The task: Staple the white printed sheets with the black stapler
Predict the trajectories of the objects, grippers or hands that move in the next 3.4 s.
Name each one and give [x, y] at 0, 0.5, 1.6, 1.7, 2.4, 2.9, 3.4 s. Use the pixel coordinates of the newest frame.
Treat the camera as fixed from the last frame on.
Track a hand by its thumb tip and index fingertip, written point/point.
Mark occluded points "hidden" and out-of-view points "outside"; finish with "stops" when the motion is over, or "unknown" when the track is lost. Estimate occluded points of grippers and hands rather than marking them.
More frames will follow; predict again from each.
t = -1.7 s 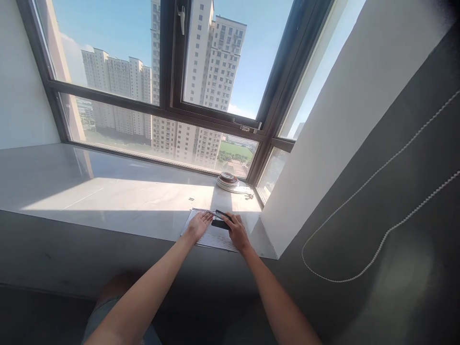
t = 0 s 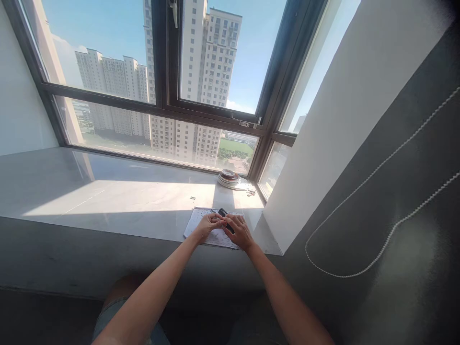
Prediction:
left hand: [225, 221]/[223, 221] [225, 222]/[223, 220] [220, 213]/[220, 220] [220, 213]/[220, 220] [188, 201]/[190, 202] [191, 206]/[195, 204] [193, 207]/[196, 211]
right hand: [224, 227]/[220, 220] [224, 226]/[220, 222] [249, 210]/[246, 211] [250, 210]/[247, 210] [249, 219]/[247, 220] stops

